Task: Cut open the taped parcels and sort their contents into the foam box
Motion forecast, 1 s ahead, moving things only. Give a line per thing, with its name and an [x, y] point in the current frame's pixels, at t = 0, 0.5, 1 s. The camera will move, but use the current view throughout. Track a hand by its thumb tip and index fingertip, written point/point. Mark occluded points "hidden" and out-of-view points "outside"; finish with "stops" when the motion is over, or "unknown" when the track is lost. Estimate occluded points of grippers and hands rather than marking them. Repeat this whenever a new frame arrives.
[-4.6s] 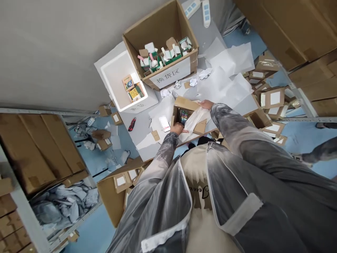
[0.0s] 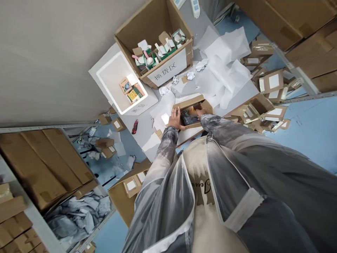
small brown cardboard box: [192, 113] [194, 116] [198, 120]
dark printed product packet: [190, 116] [193, 116] [196, 120]
left hand: [187, 128]/[178, 108] [193, 126]/[180, 113] [188, 109]/[186, 108]
right hand: [190, 106]/[192, 107] [200, 107]/[200, 107] [199, 118]/[202, 117]

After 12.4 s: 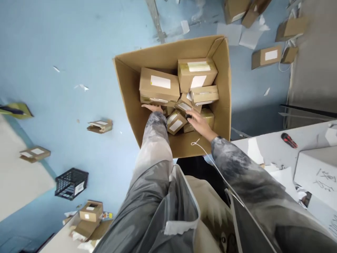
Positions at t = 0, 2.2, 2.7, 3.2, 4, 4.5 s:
cardboard parcel with yellowish tape: [160, 86] hidden [281, 163] [261, 154] [258, 149] [262, 145]
black and yellow utility knife: [205, 120] [205, 120] [205, 120] [205, 119] [222, 118] [237, 117]

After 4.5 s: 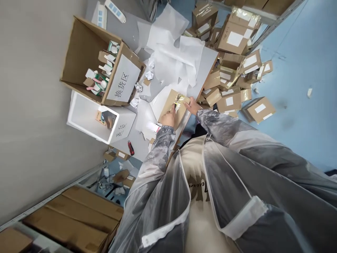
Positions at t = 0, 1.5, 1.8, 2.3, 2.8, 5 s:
cardboard parcel with yellowish tape: [175, 108] [180, 104] [175, 103] [175, 104] [178, 106] [175, 98]
black and yellow utility knife: [173, 109] hidden hidden [160, 127] [162, 139] [166, 129]
left hand: [175, 111]/[172, 104] [176, 111]/[177, 104] [172, 114]/[174, 105] [163, 127]/[166, 120] [165, 138]/[163, 132] [171, 130]/[168, 127]
right hand: [183, 102]/[186, 101] [187, 91]/[191, 93] [183, 94]/[188, 95] [184, 93]/[188, 94] [186, 93]/[189, 88] [178, 100]/[185, 107]

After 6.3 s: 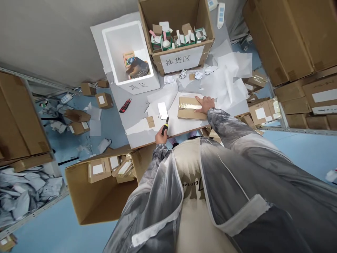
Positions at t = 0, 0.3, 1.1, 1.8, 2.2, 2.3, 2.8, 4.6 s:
cardboard parcel with yellowish tape: [192, 108] [192, 109] [185, 114] [183, 114] [181, 115] [181, 116] [184, 117] [185, 107]
black and yellow utility knife: [165, 126] [166, 127] [156, 133] stops
left hand: [165, 129]/[164, 125] [165, 129]/[165, 125] [185, 112]/[169, 108] unknown
right hand: [192, 109]/[197, 96] [192, 108]/[197, 97] [188, 116]/[192, 106] [186, 118]/[188, 113] unknown

